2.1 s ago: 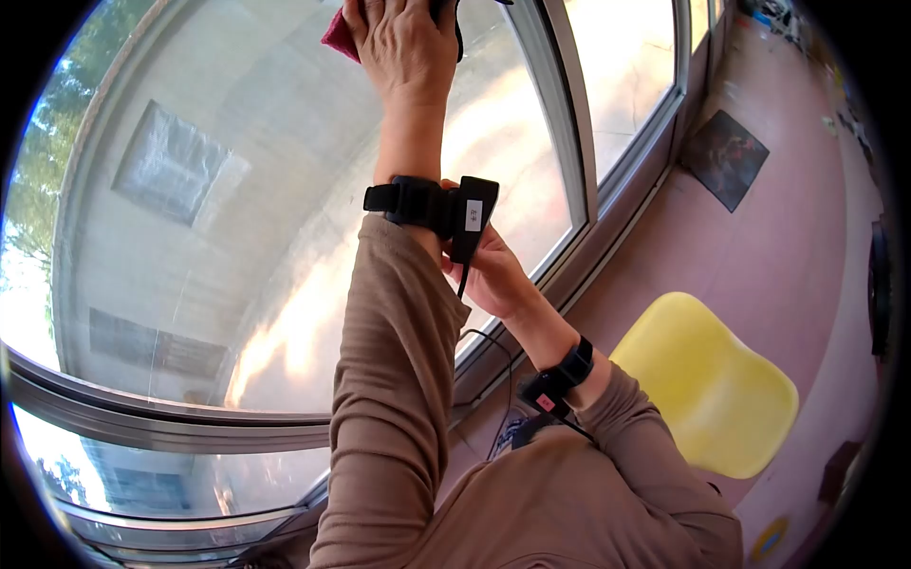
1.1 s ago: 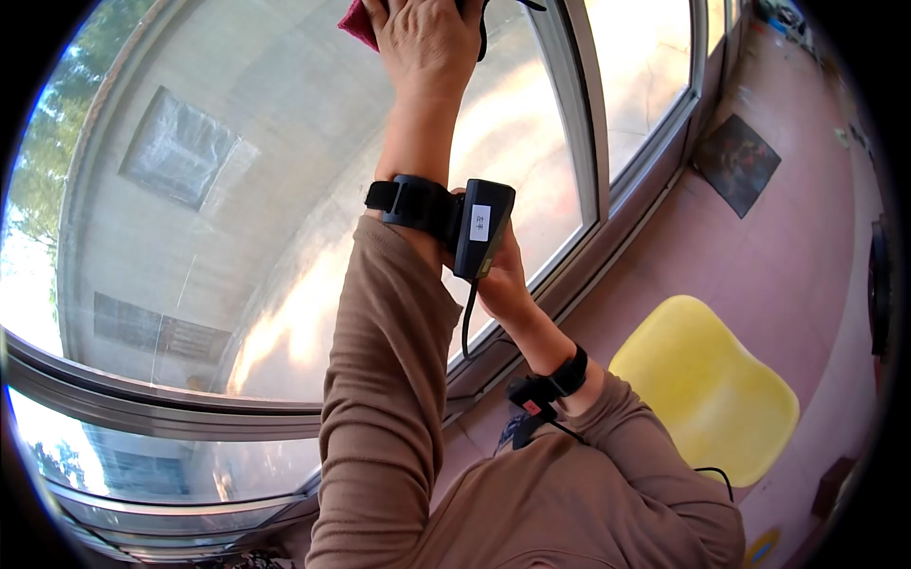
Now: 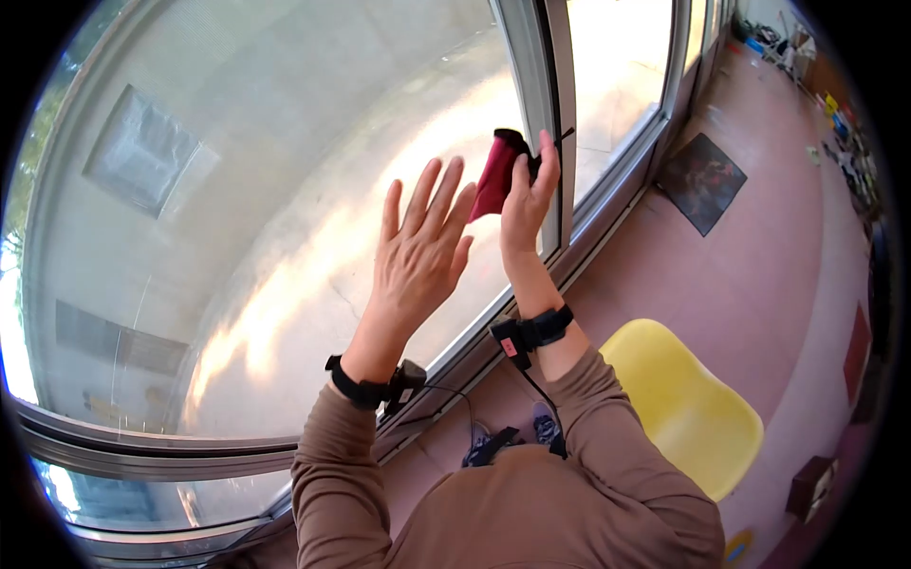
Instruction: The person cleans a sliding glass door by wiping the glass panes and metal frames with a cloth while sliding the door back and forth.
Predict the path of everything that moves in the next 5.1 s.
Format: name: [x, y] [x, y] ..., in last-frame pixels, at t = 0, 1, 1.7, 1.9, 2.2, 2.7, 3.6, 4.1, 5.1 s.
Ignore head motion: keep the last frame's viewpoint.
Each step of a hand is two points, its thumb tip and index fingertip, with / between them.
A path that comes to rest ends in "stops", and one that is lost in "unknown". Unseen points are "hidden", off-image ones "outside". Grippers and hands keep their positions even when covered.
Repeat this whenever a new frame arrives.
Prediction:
pink and gray cleaning cloth: [501, 174] [509, 275] [534, 316] [512, 322] [501, 336] [492, 340] [534, 368] [554, 358] [515, 340]
left hand: [466, 241]/[472, 186] [452, 305]/[464, 297] [516, 327]/[515, 309] [523, 347]/[527, 345] [501, 342]/[498, 356] [506, 359]/[499, 347] [476, 392]/[484, 387] [514, 359]/[523, 356] [400, 507]/[389, 500]
right hand: [522, 157]/[545, 134] [527, 257]/[535, 246] [547, 300]/[555, 280] [532, 304]/[533, 287] [557, 310]/[563, 292] [508, 331]/[494, 331] [559, 363]/[537, 355] [574, 356]/[557, 340] [498, 351]/[520, 329]

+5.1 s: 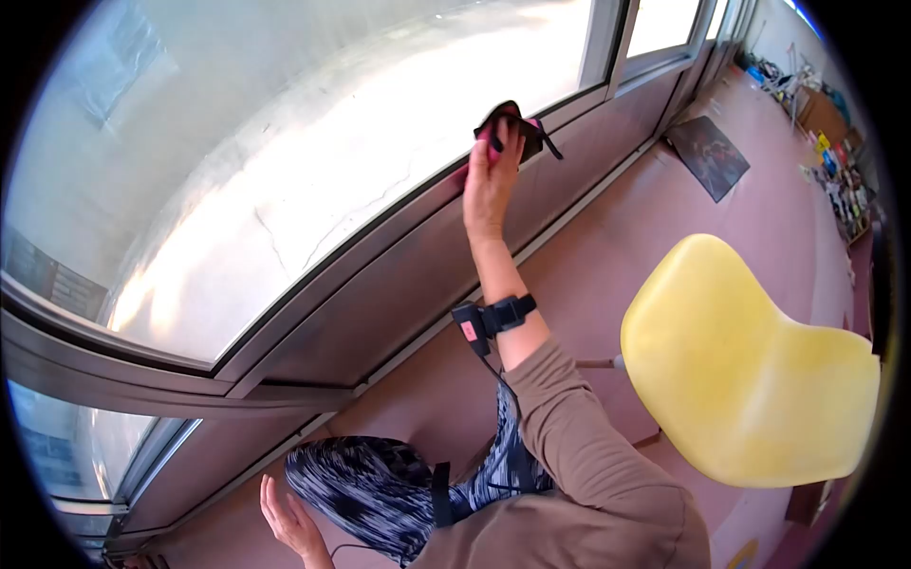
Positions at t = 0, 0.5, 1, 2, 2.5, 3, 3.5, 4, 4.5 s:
pink and gray cleaning cloth: [508, 132] [259, 229] hidden [272, 195] [371, 204] [428, 165] [482, 133] [449, 129] [406, 125]
left hand: [288, 497]/[268, 481] [322, 486]/[289, 476] [324, 488]/[294, 476] [331, 477]/[303, 462] [330, 473]/[303, 458] [328, 474]/[301, 459] [242, 427]/[210, 418] [225, 406]/[181, 406] [260, 424]/[251, 415]
right hand: [482, 143]/[513, 122] [253, 288]/[221, 258] unknown

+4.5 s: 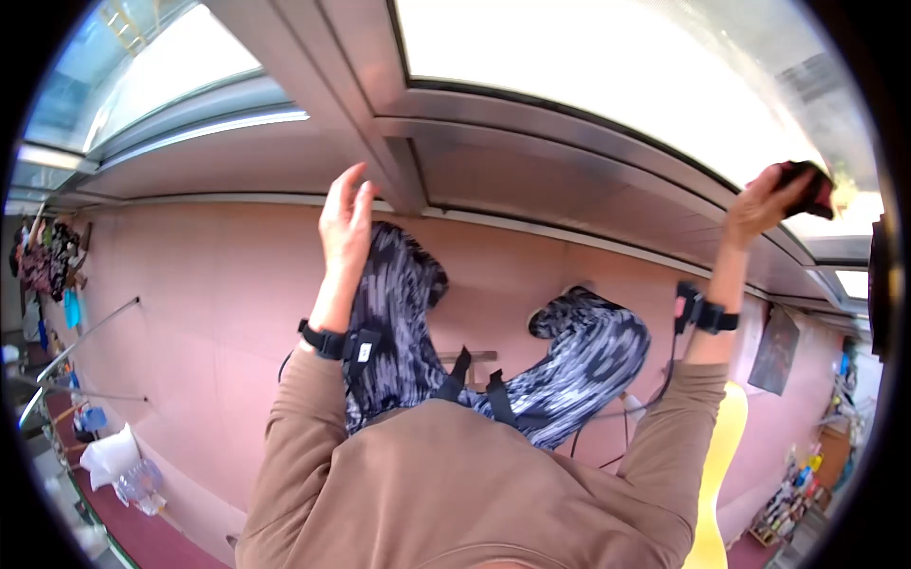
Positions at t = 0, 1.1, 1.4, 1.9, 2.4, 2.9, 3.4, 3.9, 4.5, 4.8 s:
pink and gray cleaning cloth: [800, 189] [858, 256] hidden [805, 266] [769, 217] [604, 90] hidden hidden [578, 70] hidden
left hand: [368, 186]/[362, 168] [366, 196]/[362, 174] [357, 192]/[347, 170] [350, 147]/[285, 120] [357, 108]/[268, 103] [372, 118]/[286, 103] [393, 136]/[313, 105] unknown
right hand: [772, 164]/[810, 167] [866, 247]/[870, 252] unknown

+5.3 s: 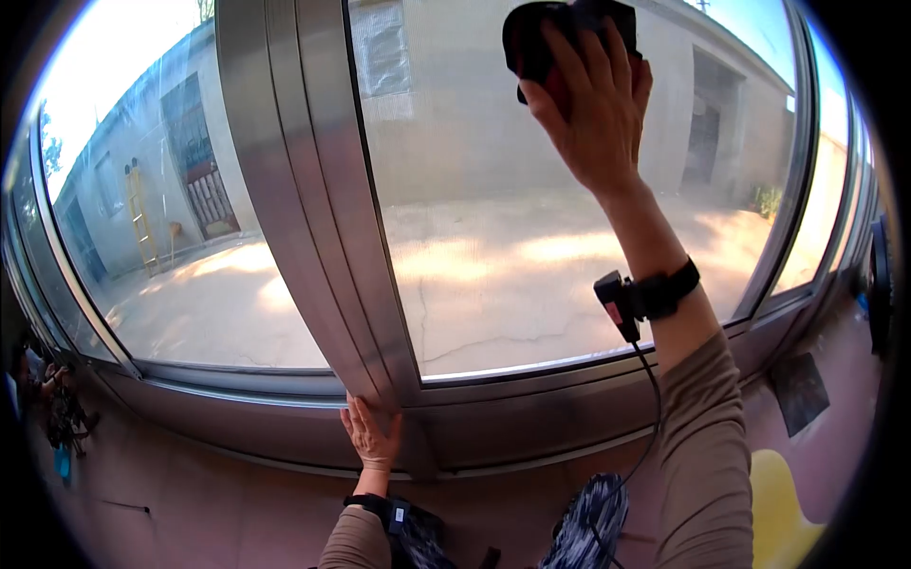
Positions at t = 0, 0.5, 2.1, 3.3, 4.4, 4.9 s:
pink and gray cleaning cloth: [569, 51] [583, 330] hidden hidden [786, 132] [754, 298]
right hand: [526, 88]/[552, 36] [549, 352]/[570, 336] [719, 39]/[737, 17] unknown

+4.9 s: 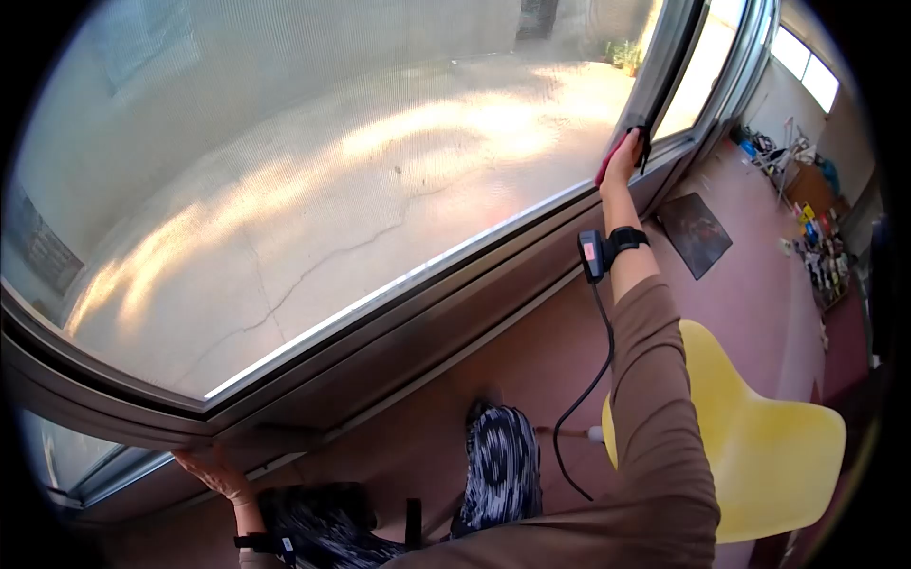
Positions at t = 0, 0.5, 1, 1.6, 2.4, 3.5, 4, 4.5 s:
pink and gray cleaning cloth: [621, 154] [506, 264] [465, 285] [249, 413] [279, 415] [279, 408] [313, 424] [327, 412]
right hand: [635, 130]/[633, 129] [524, 251]/[512, 249] [474, 269]/[489, 266] [246, 438]/[243, 421] [286, 392]/[269, 392] [280, 392]/[264, 387] [310, 403]/[297, 397] [328, 394]/[317, 393]

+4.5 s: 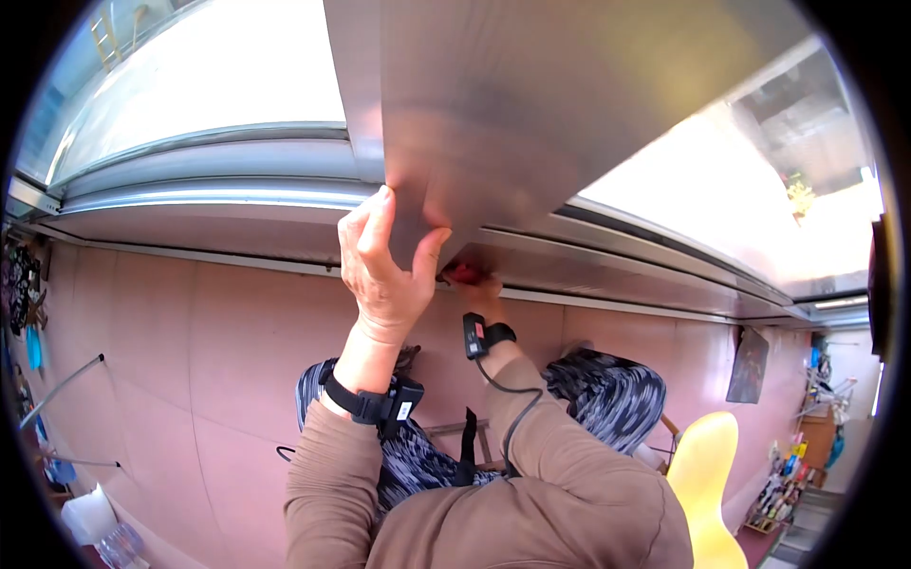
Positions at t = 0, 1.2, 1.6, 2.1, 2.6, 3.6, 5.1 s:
pink and gray cleaning cloth: [467, 272] [480, 272] [534, 255] [571, 255] [576, 269] [704, 269] [685, 268]
left hand: [440, 230]/[388, 193] [437, 229]/[378, 190] [428, 216]/[370, 177] [664, 412]/[711, 377] [770, 280]/[821, 202] [564, 347]/[605, 339] [603, 290]/[619, 286]
right hand: [486, 256]/[472, 245] [492, 263]/[483, 262] [562, 241]/[567, 248] [597, 252]/[600, 252] [598, 258]/[593, 252] [719, 262]/[721, 254] [690, 265]/[694, 257]

